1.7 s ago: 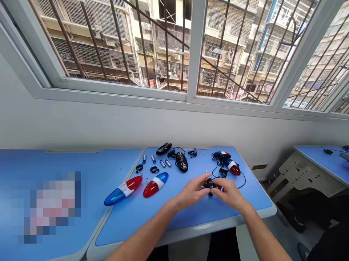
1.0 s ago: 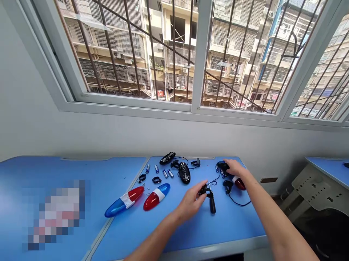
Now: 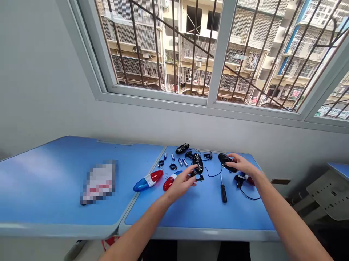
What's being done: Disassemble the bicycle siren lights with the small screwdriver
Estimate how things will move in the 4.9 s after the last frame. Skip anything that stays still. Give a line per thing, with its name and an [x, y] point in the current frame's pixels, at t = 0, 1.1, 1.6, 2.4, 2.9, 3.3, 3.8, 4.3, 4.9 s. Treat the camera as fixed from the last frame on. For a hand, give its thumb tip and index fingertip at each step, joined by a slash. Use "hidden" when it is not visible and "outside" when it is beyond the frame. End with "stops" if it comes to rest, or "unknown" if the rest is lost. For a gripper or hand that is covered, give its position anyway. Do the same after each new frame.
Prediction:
black oval siren base: [227, 162] [207, 190] [204, 185] [208, 190] [208, 188] [202, 182] [199, 183] [200, 183] [202, 184]
black wired button switch with mount: [195, 175] hidden [165, 188] stops
left hand: [197, 178]/[198, 167] [201, 194]/[208, 175] [204, 189]/[209, 179] [193, 196]/[204, 188] [204, 195]/[213, 180] [201, 189]/[205, 175] [198, 189]/[202, 175] [199, 189]/[202, 175] [196, 188]/[207, 180]
right hand: [227, 163]/[226, 157] [207, 185]/[204, 184] [206, 180]/[202, 182] [212, 195]/[208, 183] [212, 194]/[209, 180] [222, 183]/[220, 171] [220, 194]/[221, 184] [230, 194]/[227, 192] [227, 202]/[223, 193]

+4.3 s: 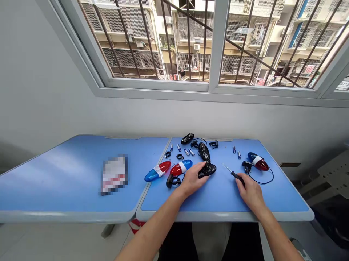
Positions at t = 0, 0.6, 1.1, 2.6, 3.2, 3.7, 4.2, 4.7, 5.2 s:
small black-handled screwdriver: [235, 175] [232, 183] [232, 187] [227, 184] stops
left hand: [207, 175]/[209, 162] [204, 175]/[213, 167] [204, 176]/[212, 166] [205, 177]/[213, 169] stops
right hand: [237, 179]/[235, 177] [235, 187]/[230, 179] [235, 191]/[231, 186] [225, 181]/[223, 180] [226, 184]/[223, 188] [225, 183]/[222, 183] [224, 182]/[222, 192] [224, 185]/[219, 182] [222, 180]/[226, 193]

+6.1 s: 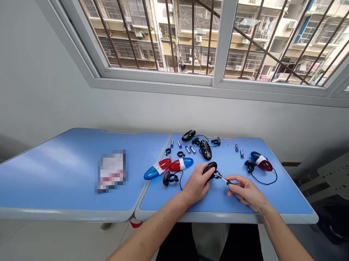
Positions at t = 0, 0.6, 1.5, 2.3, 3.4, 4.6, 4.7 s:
right hand: [228, 184]/[224, 181] [230, 183]/[225, 179] [229, 181]/[226, 187] [230, 180]/[229, 191] [229, 184]/[225, 183] stops

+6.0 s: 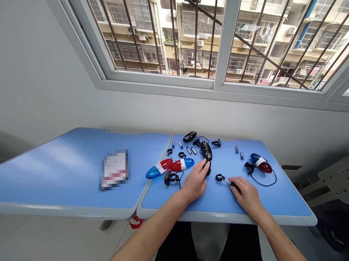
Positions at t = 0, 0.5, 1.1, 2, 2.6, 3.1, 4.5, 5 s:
small black-handled screwdriver: [232, 184] [238, 186] [239, 187] [250, 191] stops
black oval siren base: [206, 169] [203, 168] [201, 167] [197, 165] [195, 168] stops
black ring clamp: [220, 178] [220, 178] [220, 178] [227, 175] [227, 169] [227, 173] [212, 172] [214, 169]
left hand: [204, 178]/[211, 162] [203, 176]/[209, 162] [202, 177]/[209, 162] [213, 173]/[218, 163] [217, 172]/[223, 170] [215, 174]/[217, 175] [211, 173]/[215, 169] [214, 173]/[220, 171]
right hand: [232, 185]/[228, 181] [239, 186]/[233, 183] [232, 184]/[230, 176] [226, 177]/[223, 172] [224, 170]/[220, 164] [220, 174]/[217, 171] [221, 177]/[218, 178] [230, 173]/[224, 170]

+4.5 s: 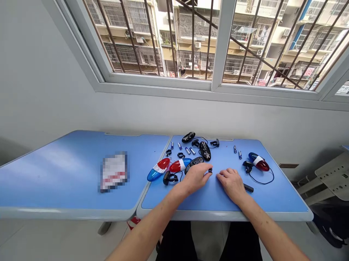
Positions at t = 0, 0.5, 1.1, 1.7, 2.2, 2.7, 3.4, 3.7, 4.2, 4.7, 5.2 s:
black ring clamp: [210, 170] [216, 167] [215, 167] [174, 148] hidden hidden hidden hidden hidden [177, 150] [177, 150]
left hand: [210, 172]/[214, 169] [213, 173]/[219, 170] [210, 175]/[216, 173] [171, 150]/[177, 150] [174, 152]/[179, 154] unknown
right hand: [220, 176]/[216, 177] [228, 172]/[223, 170] [229, 174]/[226, 171] [227, 174]/[225, 171] [227, 174]/[224, 171] [225, 175]/[222, 172] [176, 154]/[175, 156] [174, 155]/[175, 158] [175, 157]/[175, 160] [180, 146]/[177, 148] [220, 165]/[214, 164]

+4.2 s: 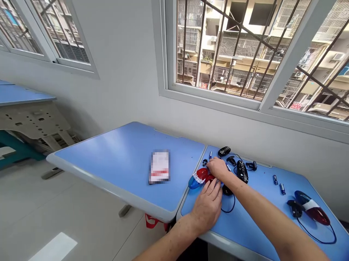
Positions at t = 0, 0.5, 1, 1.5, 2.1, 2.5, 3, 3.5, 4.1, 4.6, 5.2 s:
small black-handled screwdriver: hidden hidden hidden [281, 222] [295, 218] [291, 202] [286, 197] [280, 190] [280, 190] [279, 190] [282, 190]
black oval siren base: [227, 188] [227, 188] [231, 182] [232, 184] [243, 193] [248, 196] stops
left hand: [221, 202]/[225, 189] [218, 199]/[224, 189] [238, 190]/[235, 174] [235, 193]/[238, 179] [247, 202]/[253, 187] [251, 202]/[256, 193] stops
right hand: [210, 167]/[209, 170] [222, 158]/[217, 159] [264, 193]/[256, 189] [281, 222]/[276, 212] [294, 221]/[288, 216] [290, 201]/[285, 200] [284, 197]/[281, 196] [276, 188]/[274, 182] [276, 188]/[274, 177] stops

